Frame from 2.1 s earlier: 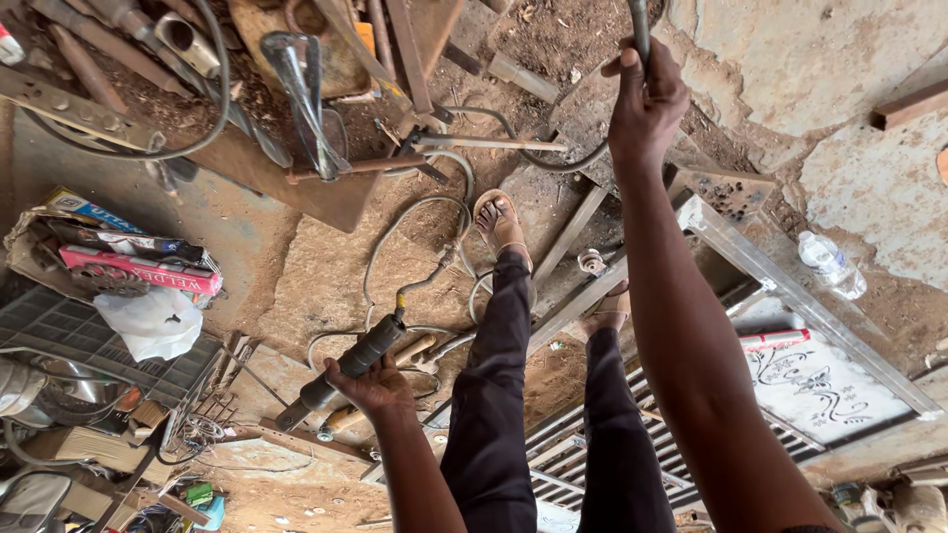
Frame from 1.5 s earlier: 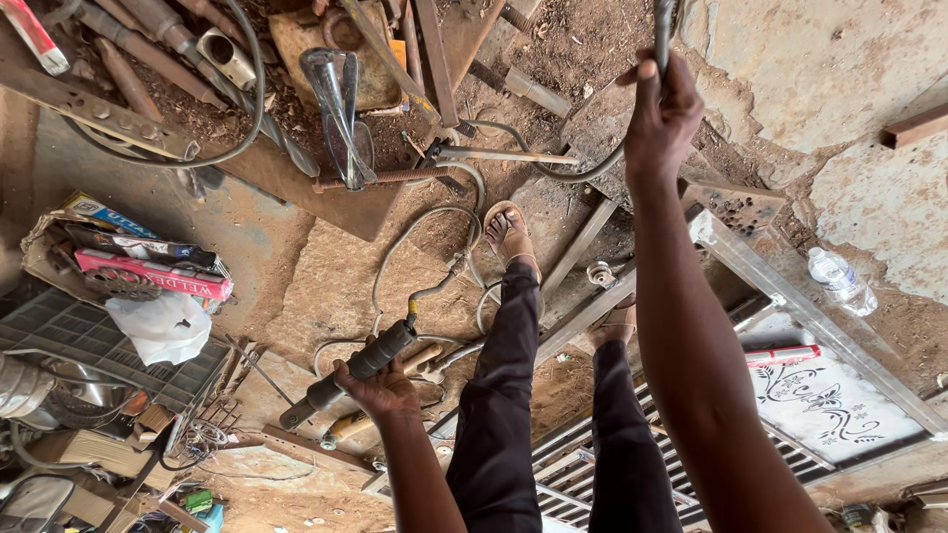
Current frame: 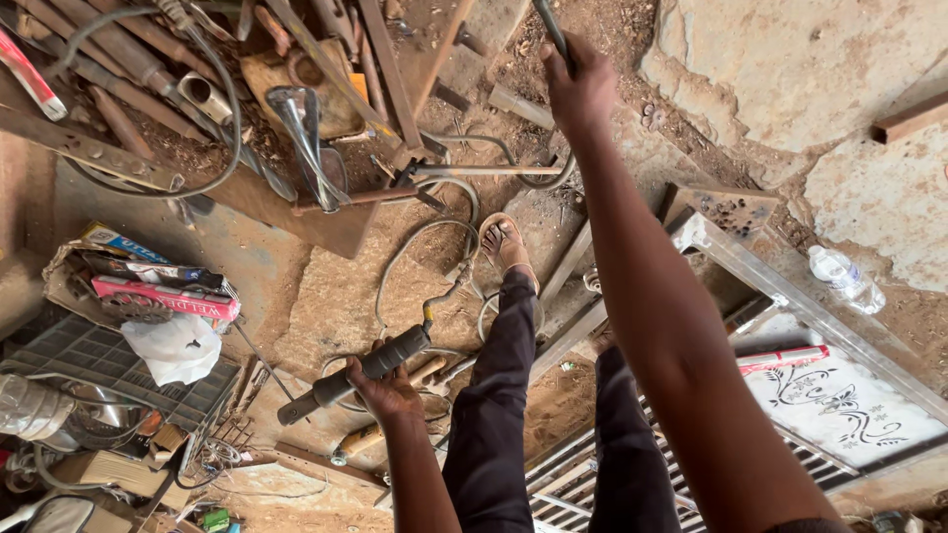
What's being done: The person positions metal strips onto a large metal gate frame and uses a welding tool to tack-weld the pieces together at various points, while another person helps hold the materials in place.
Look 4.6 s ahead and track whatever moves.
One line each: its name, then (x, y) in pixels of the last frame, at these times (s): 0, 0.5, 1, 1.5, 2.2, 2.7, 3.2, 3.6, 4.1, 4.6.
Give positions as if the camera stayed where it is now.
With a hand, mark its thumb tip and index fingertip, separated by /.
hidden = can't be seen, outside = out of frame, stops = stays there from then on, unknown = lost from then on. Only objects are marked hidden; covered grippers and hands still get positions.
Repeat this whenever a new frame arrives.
welding electrode holder: (354, 375) (415, 393) outside outside outside outside (668, 527) (630, 473) (644, 485) (646, 490)
thick black cable: (563, 52) (585, 86) hidden hidden hidden hidden hidden hidden hidden hidden
left hand: (351, 359)/(356, 361) (455, 377)/(400, 364) outside outside outside outside (822, 517)/(823, 509) (710, 478)/(711, 488) (673, 481)/(669, 479) (677, 482)/(672, 480)
right hand: (548, 52)/(557, 43) (586, 301)/(587, 267) outside/(754, 496) outside outside outside (680, 521)/(666, 529) (638, 467)/(628, 476) (657, 479)/(640, 484) (656, 482)/(641, 485)

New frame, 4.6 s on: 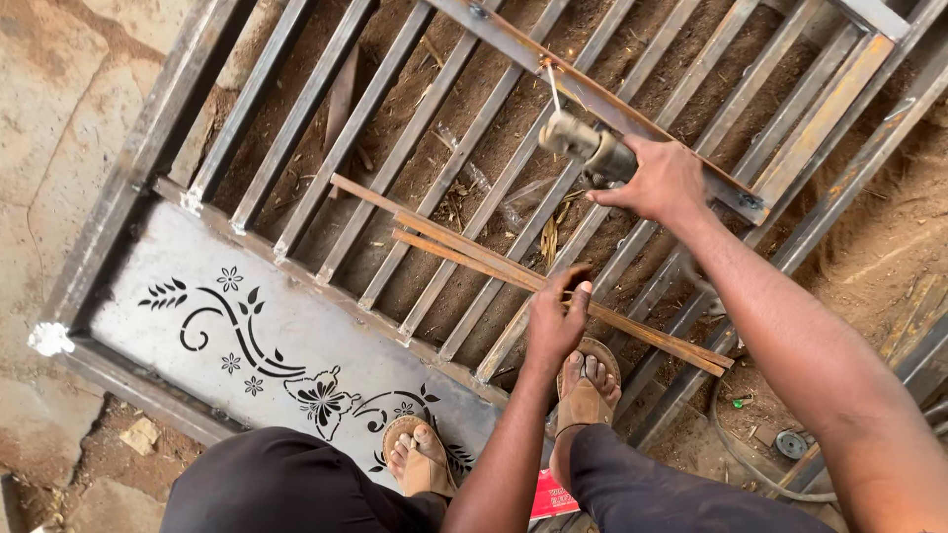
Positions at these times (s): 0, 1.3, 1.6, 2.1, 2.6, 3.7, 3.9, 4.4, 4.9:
welding electrode holder: (610, 158) (622, 159) (627, 163) (623, 162) (621, 164) (622, 165) (620, 164) (648, 204) (669, 208)
left hand: (588, 285)/(587, 265) (527, 279)/(470, 244) (529, 279)/(472, 244) (527, 279)/(471, 243) (527, 279)/(473, 244) (527, 278)/(473, 244) (526, 278)/(473, 244) (524, 279)/(472, 243) (534, 282)/(474, 243)
right hand: (593, 200)/(618, 165) (603, 186)/(629, 154) (607, 195)/(630, 155) (601, 194)/(625, 154) (599, 195)/(623, 159) (596, 198)/(624, 158) (595, 198)/(624, 158) (626, 229)/(657, 200) (645, 226)/(675, 203)

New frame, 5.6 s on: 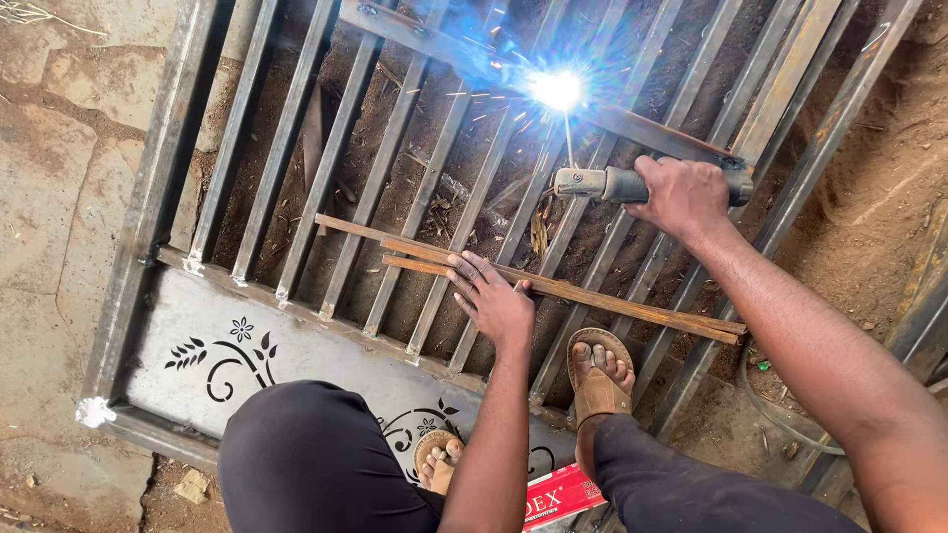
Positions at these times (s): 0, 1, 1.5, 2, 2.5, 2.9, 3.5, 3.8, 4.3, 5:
welding electrode holder: (647, 185) (647, 185) (667, 201) (681, 215) (684, 214) (683, 214) (680, 211) (678, 210) (690, 218) (738, 241)
left hand: (528, 281)/(461, 252) (530, 282)/(461, 254) (660, 261)/(621, 240) (697, 237)/(649, 228) (696, 242)/(648, 222) (695, 241)/(643, 228) (686, 238)/(640, 223) (681, 238)/(640, 220) (695, 249)/(653, 230) (741, 267)/(698, 247)
right hand: (624, 211)/(652, 180) (623, 213)/(648, 178) (641, 226)/(677, 198) (658, 234)/(689, 212) (667, 231)/(689, 207) (662, 232)/(687, 210) (656, 232)/(687, 208) (660, 221)/(680, 200) (668, 240)/(699, 219) (714, 258)/(746, 240)

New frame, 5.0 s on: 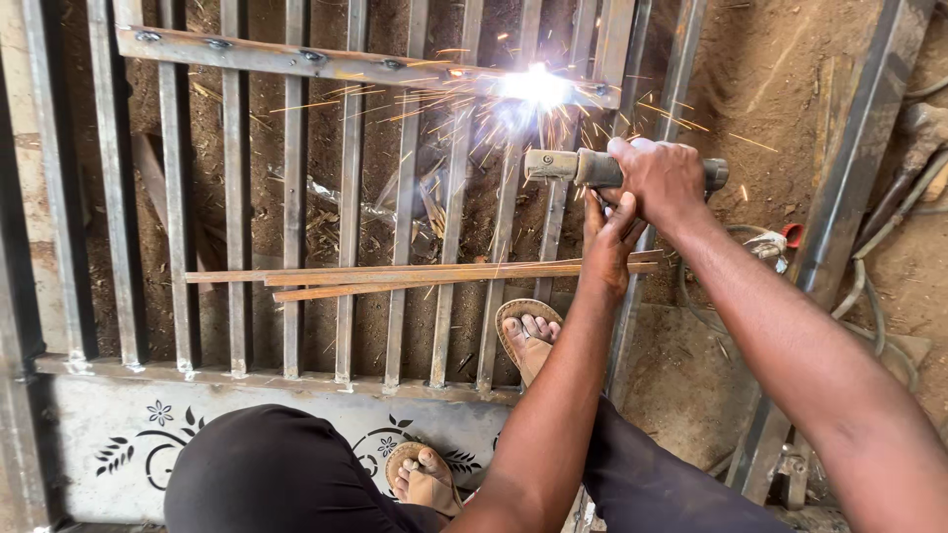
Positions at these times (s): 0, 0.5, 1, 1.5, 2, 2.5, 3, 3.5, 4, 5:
welding electrode holder: (622, 170) (622, 167) (623, 168) (623, 167) (615, 164) (615, 156) (760, 174) (745, 137) (728, 136) (686, 155)
thin rusty metal strip: (462, 269) (462, 269) (462, 269) (462, 269) (462, 269) (462, 269) (471, 271) (472, 269) (373, 99) outside
left hand: (628, 198)/(593, 186) (627, 195)/(591, 181) (627, 192)/(592, 179) (625, 193)/(587, 181) (617, 190)/(579, 185) (577, 236)/(552, 196) (439, 285)/(439, 266) (436, 275)/(435, 264) (324, 93)/(329, 104) outside
right hand: (605, 195)/(628, 168) (600, 190)/(626, 164) (602, 189)/(626, 163) (601, 176)/(625, 160) (600, 177)/(619, 154) (592, 172)/(630, 152) (739, 192)/(776, 177) (728, 159)/(763, 148) (717, 155)/(751, 140) (581, 336)/(567, 329)

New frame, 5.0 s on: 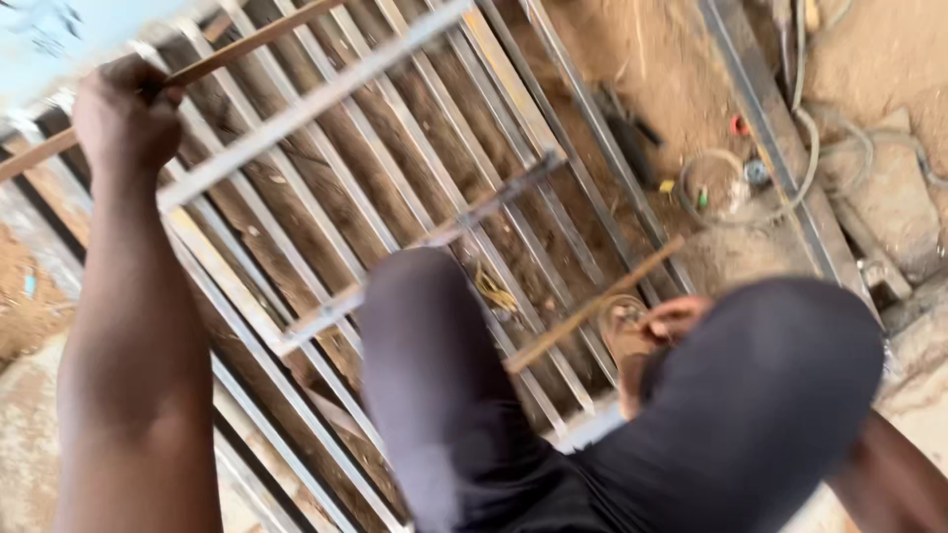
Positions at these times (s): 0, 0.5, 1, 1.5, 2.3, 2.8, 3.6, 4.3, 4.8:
thin rusty metal strip: (170, 81) (284, 67) (315, 102) (312, 114) (318, 108) (332, 101) (323, 101) (335, 98) (342, 99)
left hand: (172, 87)/(169, 87) (255, 82)/(255, 84) (292, 118)/(293, 112) (291, 118)/(298, 121) (289, 119)/(291, 121) (306, 103)/(309, 109) (304, 119)/(304, 108) (307, 103)/(313, 104) (315, 105)/(318, 110)
right hand: (658, 314)/(646, 313) (556, 272)/(555, 259) (392, 62)/(378, 50) (393, 51)/(393, 60) (392, 57)/(391, 58) (388, 56)/(393, 63) (391, 56)/(385, 58) (390, 60)/(384, 55) (394, 63)/(394, 58)

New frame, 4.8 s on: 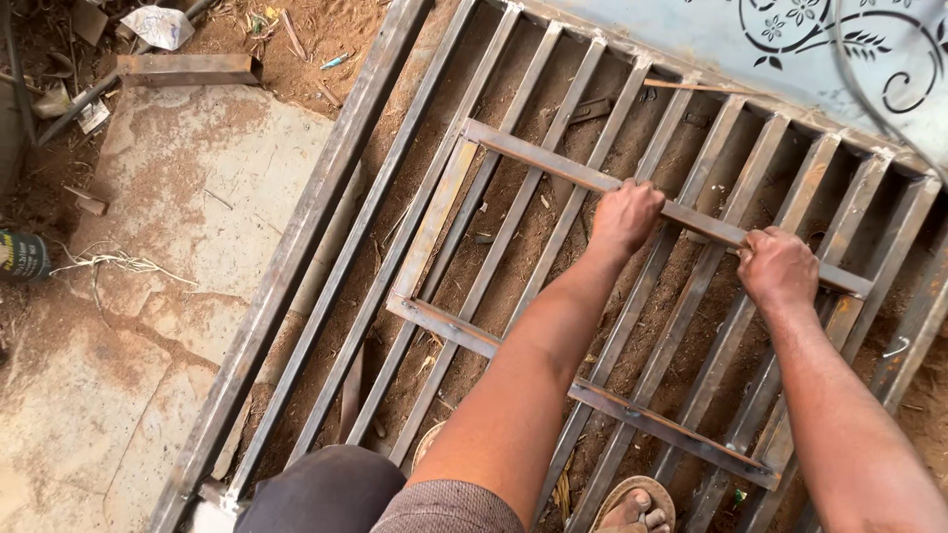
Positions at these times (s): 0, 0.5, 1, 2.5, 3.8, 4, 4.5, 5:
welding electrode holder: hidden hidden hidden hidden (804, 530) (841, 532) outside (940, 360)
thin rusty metal strip: (670, 221) (667, 217) (665, 216) (651, 208) stops
left hand: (651, 204)/(646, 207) (649, 196)/(647, 204) (650, 196)/(645, 202) (632, 196)/(631, 198) (631, 188)/(627, 199) (633, 192)/(628, 197) (625, 192)/(623, 200) (632, 194)/(634, 200)
right hand: (745, 249)/(749, 246) (744, 252)/(749, 250) (749, 249)/(751, 251) (747, 265)/(741, 258) outside outside outside outside

